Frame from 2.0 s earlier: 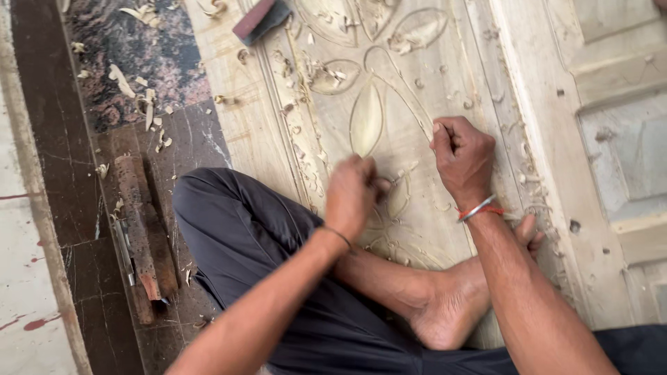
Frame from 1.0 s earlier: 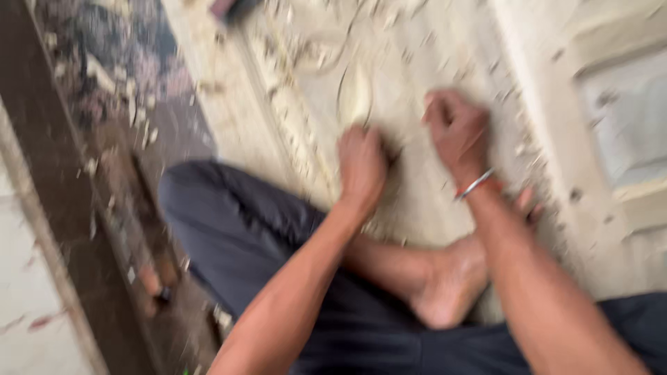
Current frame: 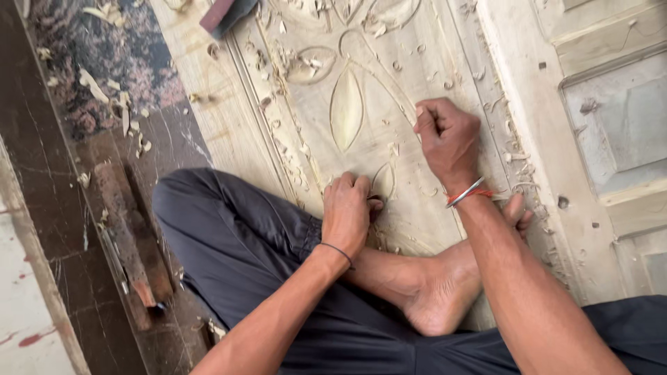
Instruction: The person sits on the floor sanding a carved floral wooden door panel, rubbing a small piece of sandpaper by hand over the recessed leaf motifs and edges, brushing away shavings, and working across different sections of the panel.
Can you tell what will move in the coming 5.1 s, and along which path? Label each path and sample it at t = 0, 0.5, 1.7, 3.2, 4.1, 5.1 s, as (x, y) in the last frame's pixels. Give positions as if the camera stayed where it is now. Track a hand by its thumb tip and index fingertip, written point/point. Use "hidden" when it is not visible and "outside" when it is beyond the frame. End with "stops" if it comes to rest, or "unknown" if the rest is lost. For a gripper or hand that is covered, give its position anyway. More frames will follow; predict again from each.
small folded maroon sandpaper piece: (374, 204) (388, 177) (387, 177) (346, 167) (381, 136) (386, 189)
left hand: (380, 191)/(371, 179) (386, 179)/(378, 173) (379, 179)/(376, 169) (346, 166)/(338, 162) (372, 144)/(367, 144) (357, 111)/(337, 106)
right hand: (421, 110)/(419, 111) (421, 106)/(418, 109) (421, 105)/(418, 108) (415, 97)/(412, 102) (378, 120)/(380, 108) (372, 188)/(380, 177)

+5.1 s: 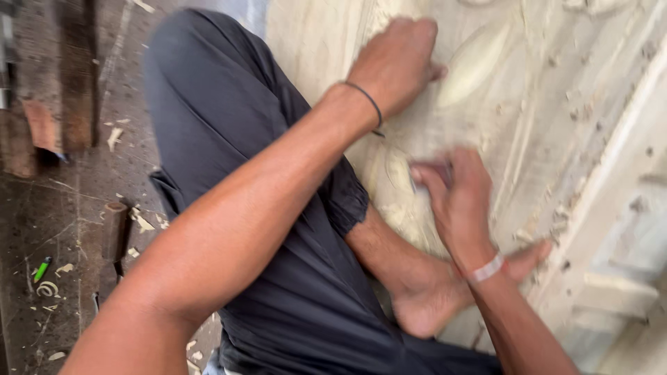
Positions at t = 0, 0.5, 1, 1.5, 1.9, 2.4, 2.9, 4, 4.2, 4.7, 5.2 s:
small folded maroon sandpaper piece: (431, 173) (420, 157) (420, 157) (424, 163) (419, 146) (418, 155) (424, 185) (416, 187) (404, 161) (410, 177) (404, 145)
left hand: (446, 70)/(427, 47) (452, 59)/(422, 43) (452, 58)/(421, 48) (458, 63)/(429, 45) (456, 64)/(426, 48) (454, 66)/(425, 55) (460, 64)/(431, 50) stops
right hand: (416, 162)/(434, 158) (411, 160)/(429, 160) (406, 152)/(426, 152) (415, 155)/(436, 156) (408, 146)/(428, 146) (411, 152)/(432, 155) (412, 171)/(433, 174) (403, 170)/(416, 171) (400, 162)/(412, 168) (402, 161)/(416, 166) (403, 156)/(420, 165)

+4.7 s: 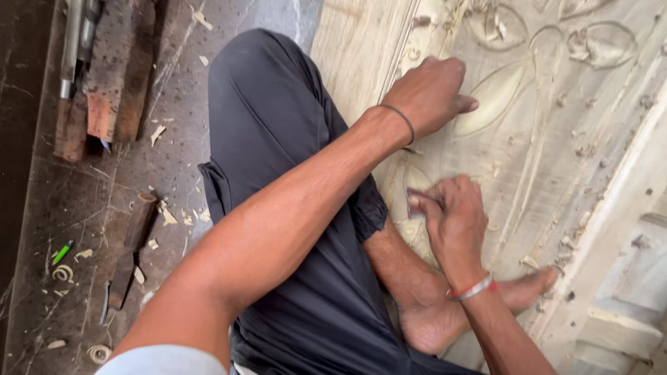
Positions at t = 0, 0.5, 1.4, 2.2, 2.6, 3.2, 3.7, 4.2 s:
small folded maroon sandpaper piece: (422, 200) (419, 170) (431, 213) (433, 213) (431, 200) (430, 199) (516, 205) (656, 221)
left hand: (477, 103)/(451, 86) (475, 102)/(451, 86) (470, 105)/(441, 95) (472, 106)/(443, 96) (470, 106)/(440, 97) (470, 101)/(442, 95) (474, 103)/(444, 98) (541, 105)/(507, 90)
right hand: (416, 184)/(429, 190) (417, 179)/(433, 189) (417, 199)/(434, 202) (421, 200)/(438, 203) (422, 188)/(440, 189) (425, 196)/(440, 201) (513, 198)/(512, 193) outside

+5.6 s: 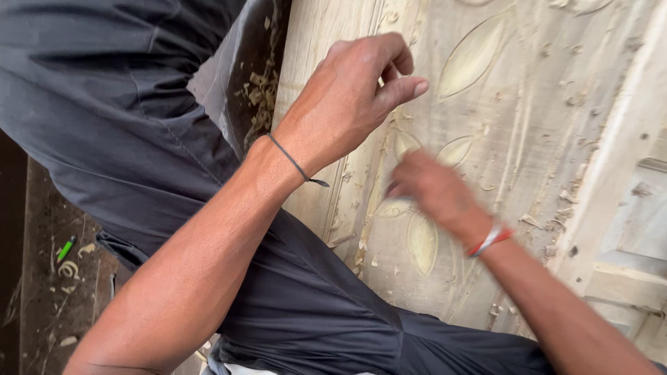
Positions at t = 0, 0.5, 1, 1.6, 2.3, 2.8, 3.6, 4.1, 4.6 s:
small folded maroon sandpaper piece: (394, 192) (381, 212) (415, 184) (415, 199) (395, 215) (412, 201) (440, 233) (435, 244) (428, 209)
left hand: (425, 81)/(401, 80) (427, 85)/(403, 84) (442, 82)/(417, 84) (437, 88)/(413, 89) (434, 96)/(410, 96) (440, 94)/(416, 91) (439, 110)/(416, 111) (438, 113)/(418, 110) (456, 108)/(433, 104)
right hand: (388, 197)/(395, 189) (392, 202)/(396, 198) (406, 190)/(400, 189) (408, 205)/(405, 202) (404, 210)/(403, 207) (404, 208)/(403, 206) (439, 238)/(438, 230) (426, 234)/(439, 237) (424, 215)/(451, 219)

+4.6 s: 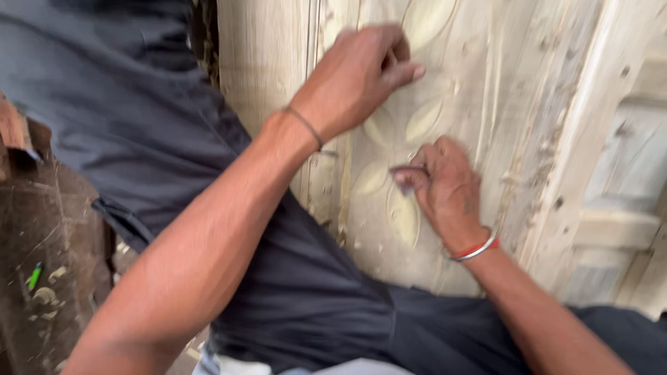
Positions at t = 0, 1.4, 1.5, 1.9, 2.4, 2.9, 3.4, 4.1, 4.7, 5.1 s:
small folded maroon sandpaper piece: (406, 177) (418, 228) (418, 240) (401, 224) (400, 215) (398, 198) (396, 201) (452, 169) (661, 159) outside
left hand: (419, 64)/(394, 62) (415, 68)/(390, 67) (409, 75)/(387, 78) (416, 76)/(392, 77) (424, 67)/(397, 67) (419, 74)/(396, 76) (410, 69)/(387, 67) (399, 105)/(382, 103) outside outside
right hand: (403, 184)/(430, 184) (415, 221)/(434, 226) (409, 233)/(428, 227) (396, 227)/(418, 228) (400, 202)/(419, 208) (394, 198)/(418, 204) (395, 190)/(413, 194) (446, 171)/(464, 167) (652, 149)/outside outside

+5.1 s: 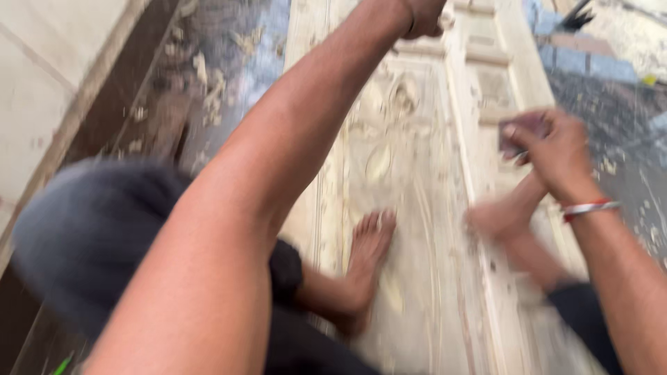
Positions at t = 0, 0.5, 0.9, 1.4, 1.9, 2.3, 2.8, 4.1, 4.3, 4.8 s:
small folded maroon sandpaper piece: (521, 135) (443, 139) (447, 132) (369, 115) (420, 135) (438, 165) (387, 164) (367, 153) (379, 157) (366, 154)
left hand: (441, 32)/(419, 28) (347, 71)/(330, 63) (350, 116)/(343, 109) (397, 85)/(388, 77) (386, 141)/(384, 135) (387, 243)/(405, 231) (335, 186)/(339, 164) (332, 104)/(328, 79) stops
right hand: (512, 133)/(516, 124) (441, 133)/(441, 135) (441, 127)/(440, 132) (366, 110)/(365, 115) (415, 130)/(416, 134) (432, 159)/(431, 167) (383, 161)/(385, 163) (366, 155)/(369, 152) stops

